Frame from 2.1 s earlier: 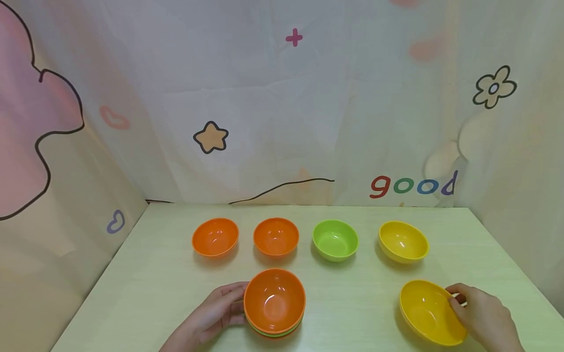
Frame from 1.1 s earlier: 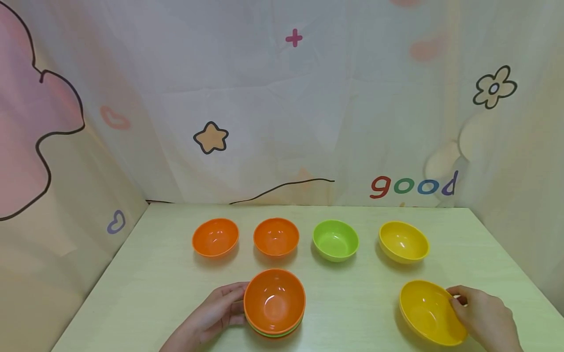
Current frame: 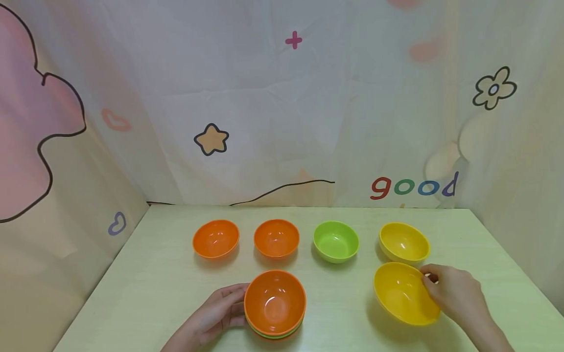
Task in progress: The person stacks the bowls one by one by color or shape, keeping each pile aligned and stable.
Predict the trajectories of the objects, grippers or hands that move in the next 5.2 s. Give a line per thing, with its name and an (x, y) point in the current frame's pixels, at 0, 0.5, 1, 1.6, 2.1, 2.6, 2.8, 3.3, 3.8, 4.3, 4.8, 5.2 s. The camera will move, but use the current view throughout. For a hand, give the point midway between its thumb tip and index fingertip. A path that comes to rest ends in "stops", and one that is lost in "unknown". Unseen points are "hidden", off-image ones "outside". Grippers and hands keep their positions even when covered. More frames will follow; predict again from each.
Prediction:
yellow plastic bowl: (407, 294) (390, 286) (369, 275) (336, 267) (307, 271) (289, 280) (284, 285) (277, 295) (276, 297) stops
right hand: (414, 269) (397, 261) (377, 250) (345, 241) (318, 241) (302, 247) (297, 252) (291, 259) (289, 262) stops

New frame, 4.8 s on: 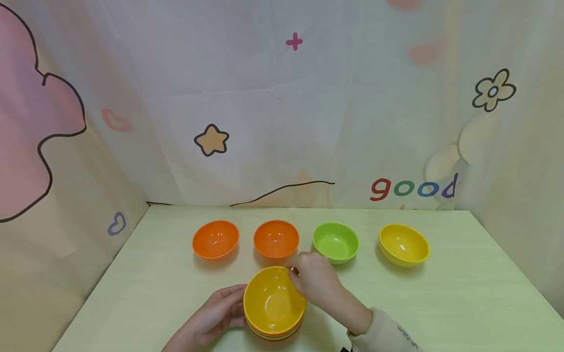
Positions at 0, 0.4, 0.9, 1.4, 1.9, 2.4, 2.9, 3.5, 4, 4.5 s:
right hand: (290, 265) (289, 265) (289, 265) (289, 266) (289, 267) (287, 263) (294, 256) (296, 262) (296, 270) (295, 279)

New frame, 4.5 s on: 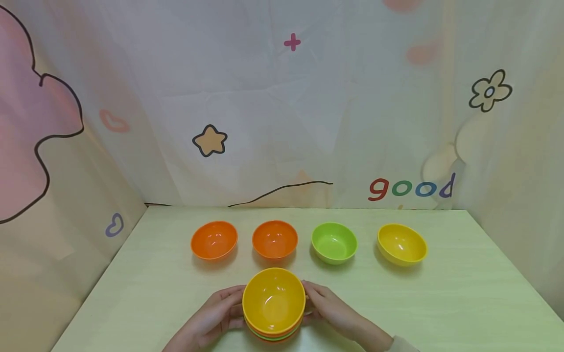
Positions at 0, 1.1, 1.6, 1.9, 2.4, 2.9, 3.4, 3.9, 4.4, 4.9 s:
left hand: (255, 281) (255, 281) (233, 270) (211, 262) (197, 251) (192, 238) (194, 229) (201, 227) (202, 229) (204, 232)

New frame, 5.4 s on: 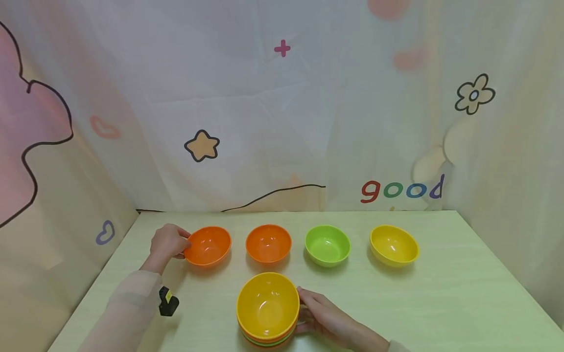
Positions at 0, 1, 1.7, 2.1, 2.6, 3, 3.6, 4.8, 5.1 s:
orange plastic bowl: (208, 246) (205, 248) (208, 252) (211, 255) (219, 260) (225, 263) (240, 272) (266, 297) (265, 299)
left hand: (196, 239) (194, 240) (198, 240) (203, 240) (213, 239) (220, 239) (235, 245) (259, 263) (259, 265)

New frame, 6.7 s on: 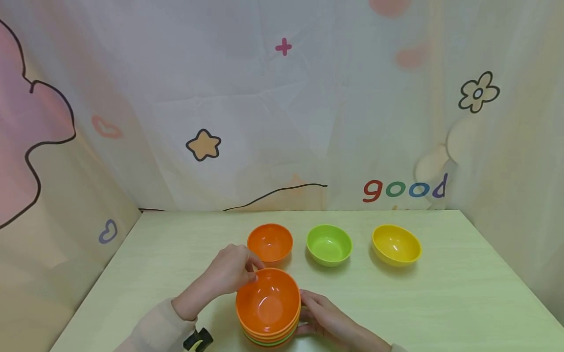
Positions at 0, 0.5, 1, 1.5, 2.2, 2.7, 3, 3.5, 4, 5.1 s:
left hand: (263, 268) (263, 270) (263, 269) (262, 262) (253, 241) (251, 235) (251, 234) (252, 233) (256, 232) (257, 234)

